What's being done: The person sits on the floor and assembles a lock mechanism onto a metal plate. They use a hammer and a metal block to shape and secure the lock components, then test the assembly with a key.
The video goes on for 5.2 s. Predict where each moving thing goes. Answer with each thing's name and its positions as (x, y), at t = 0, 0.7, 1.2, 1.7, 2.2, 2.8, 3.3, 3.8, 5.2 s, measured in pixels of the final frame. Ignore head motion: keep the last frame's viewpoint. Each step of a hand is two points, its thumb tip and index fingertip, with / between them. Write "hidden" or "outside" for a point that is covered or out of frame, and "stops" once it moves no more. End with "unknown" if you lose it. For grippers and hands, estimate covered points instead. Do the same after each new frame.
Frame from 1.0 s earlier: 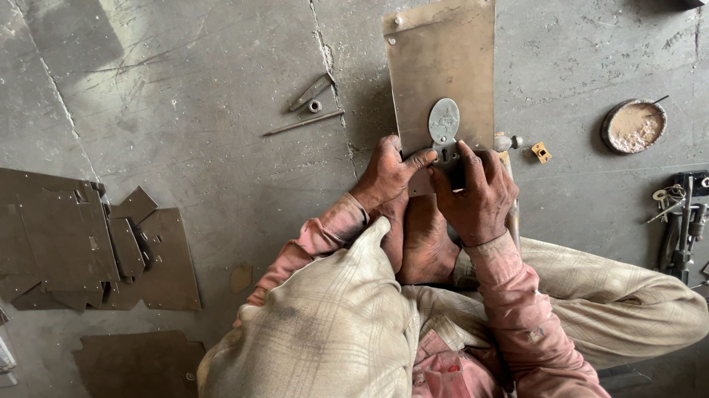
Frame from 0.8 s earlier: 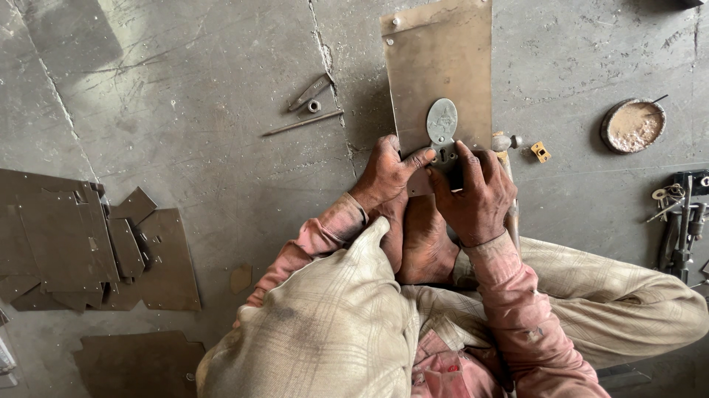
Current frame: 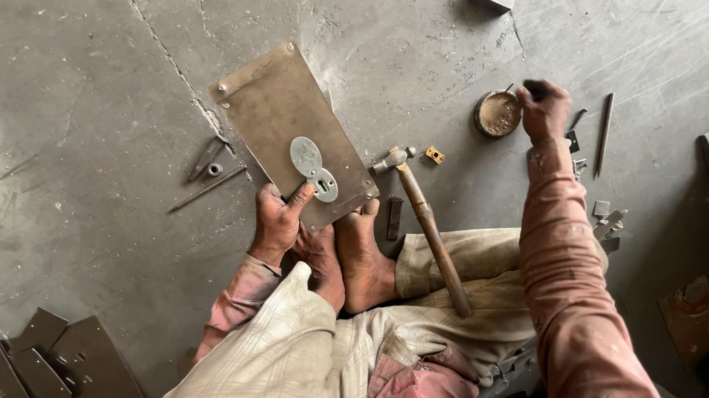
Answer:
rectangular metal plate with keyhole: (294, 135) (291, 131) (293, 132) (295, 132) (297, 134) (315, 133) (320, 133) stops
silver keyhole escutcheon with oval cover: (314, 169) (311, 164) (313, 165) (314, 166) (315, 168) (329, 169) stops
thin marking stick: (508, 88) (515, 109) (514, 110) (514, 111) (516, 110) (339, 201) (324, 206) (330, 201) (321, 207)
left hand: (310, 187)/(303, 196) (308, 185)/(293, 198) (311, 184)/(306, 192) (310, 187)/(300, 199) (313, 186)/(312, 185) (329, 188)/(326, 186) (330, 188)/(328, 183) stops
right hand: (522, 90)/(526, 83) (522, 104)/(522, 100) (524, 105)/(523, 101) (524, 103)/(524, 99) (530, 102)/(535, 110) (367, 183)/(367, 179) (351, 191)/(352, 186) (356, 189)/(359, 183) (348, 193)/(350, 192)

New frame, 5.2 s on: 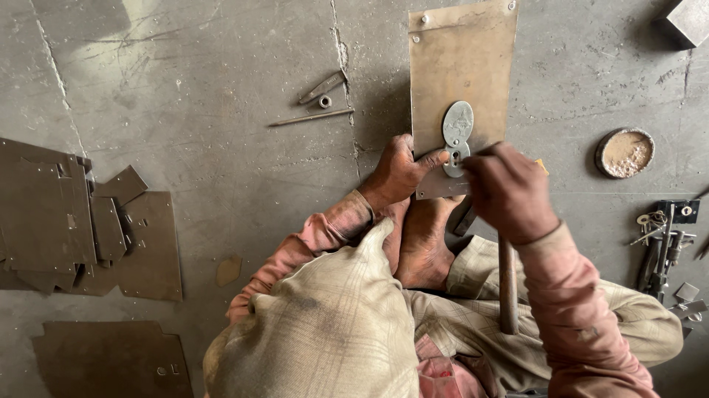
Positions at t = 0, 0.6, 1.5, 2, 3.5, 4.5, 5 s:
rectangular metal plate with keyhole: (461, 97) (463, 101) (424, 85) (419, 80) (562, 135) (512, 106) (486, 106)
silver keyhole escutcheon with oval cover: (458, 136) (460, 138) outside outside hidden hidden hidden
thin marking stick: (453, 166) (485, 94) (611, 150) (652, 169) (642, 171) stops
long pointed steel punch: (311, 117) (311, 117) (311, 117) (311, 117) (311, 117) (356, 54) (389, 59)
left hand: (448, 154)/(441, 152) (448, 158)/(444, 150) (418, 135)/(410, 135) (412, 131)/(400, 135) (318, 115)/(323, 104) (368, 58)/(362, 51) (413, 73)/(416, 74)
right hand: (469, 165)/(472, 165) (447, 140)/(474, 98) outside (658, 171)/(657, 172) (592, 152)/(585, 149) (519, 136)/(525, 137) (489, 132)/(490, 133)

